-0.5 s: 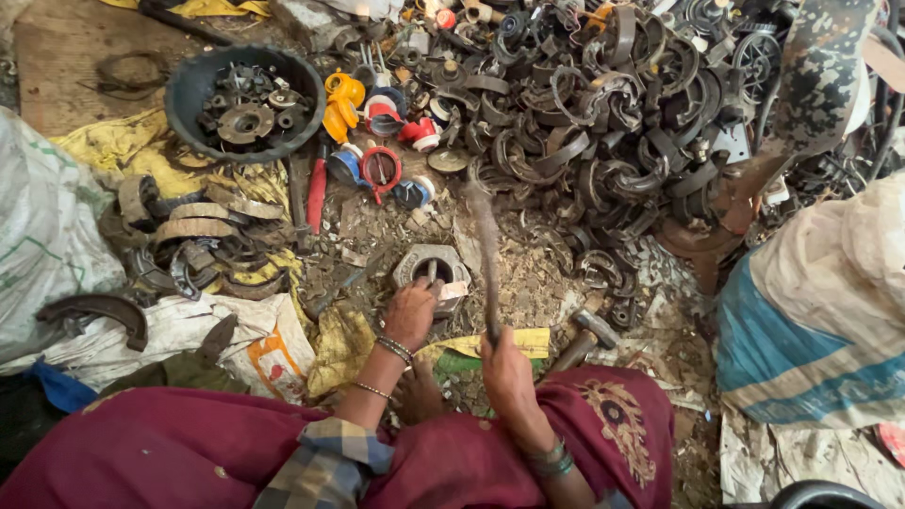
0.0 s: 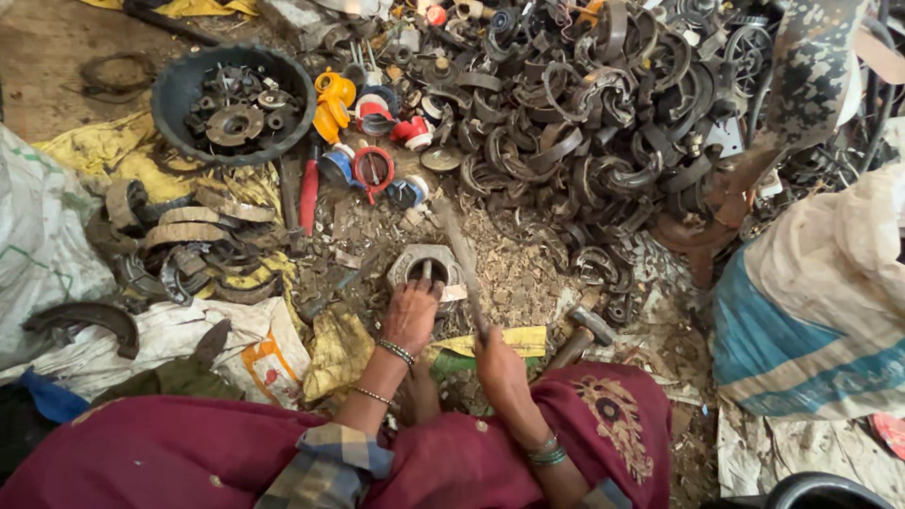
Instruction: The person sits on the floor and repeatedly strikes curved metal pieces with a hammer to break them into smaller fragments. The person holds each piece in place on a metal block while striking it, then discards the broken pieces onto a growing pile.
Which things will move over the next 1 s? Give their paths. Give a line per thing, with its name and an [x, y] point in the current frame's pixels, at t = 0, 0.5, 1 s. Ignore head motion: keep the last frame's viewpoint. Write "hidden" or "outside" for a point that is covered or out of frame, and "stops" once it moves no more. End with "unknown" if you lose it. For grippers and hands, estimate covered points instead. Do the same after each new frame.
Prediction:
long metal striking bar: [467, 271] [458, 272] [485, 267]

